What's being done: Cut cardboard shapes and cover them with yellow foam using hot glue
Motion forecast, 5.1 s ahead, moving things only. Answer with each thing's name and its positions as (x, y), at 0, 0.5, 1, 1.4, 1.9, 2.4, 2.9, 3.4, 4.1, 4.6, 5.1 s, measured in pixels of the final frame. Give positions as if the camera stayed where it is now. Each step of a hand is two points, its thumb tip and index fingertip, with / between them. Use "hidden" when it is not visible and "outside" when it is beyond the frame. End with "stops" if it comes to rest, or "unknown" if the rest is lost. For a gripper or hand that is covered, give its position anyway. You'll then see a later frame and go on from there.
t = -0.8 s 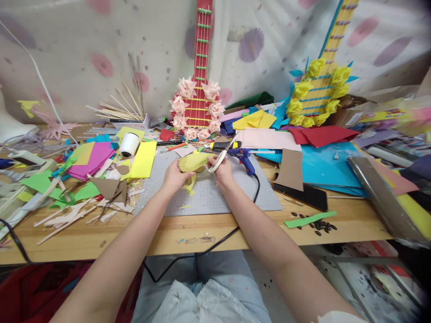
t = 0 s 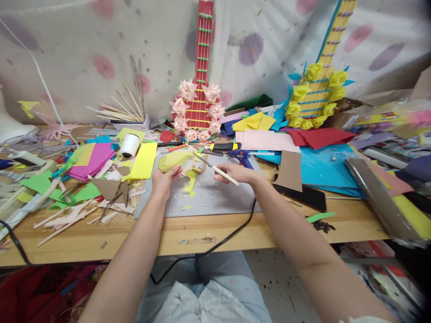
yellow foam-covered cardboard shape: (176, 161) (179, 164) (182, 166) (182, 166) (183, 165) (184, 165) (184, 166) (183, 165) (185, 167) stops
white-handled scissors: (215, 169) (213, 170) (215, 170) (216, 170) (216, 169) (216, 170) (216, 169) (221, 169) (220, 174) stops
left hand: (180, 166)/(176, 164) (182, 169)/(178, 165) (186, 171)/(183, 167) (186, 172)/(183, 168) (186, 171)/(183, 168) (186, 172)/(183, 168) (187, 172)/(183, 169) (185, 170)/(179, 163) (189, 174)/(180, 165) stops
right hand: (212, 177)/(219, 178) (212, 179)/(219, 186) (214, 181)/(223, 183) (215, 182)/(223, 182) (214, 181)/(223, 181) (213, 181)/(221, 181) (213, 179)/(224, 179) (218, 179)/(228, 179) (218, 184)/(228, 184) stops

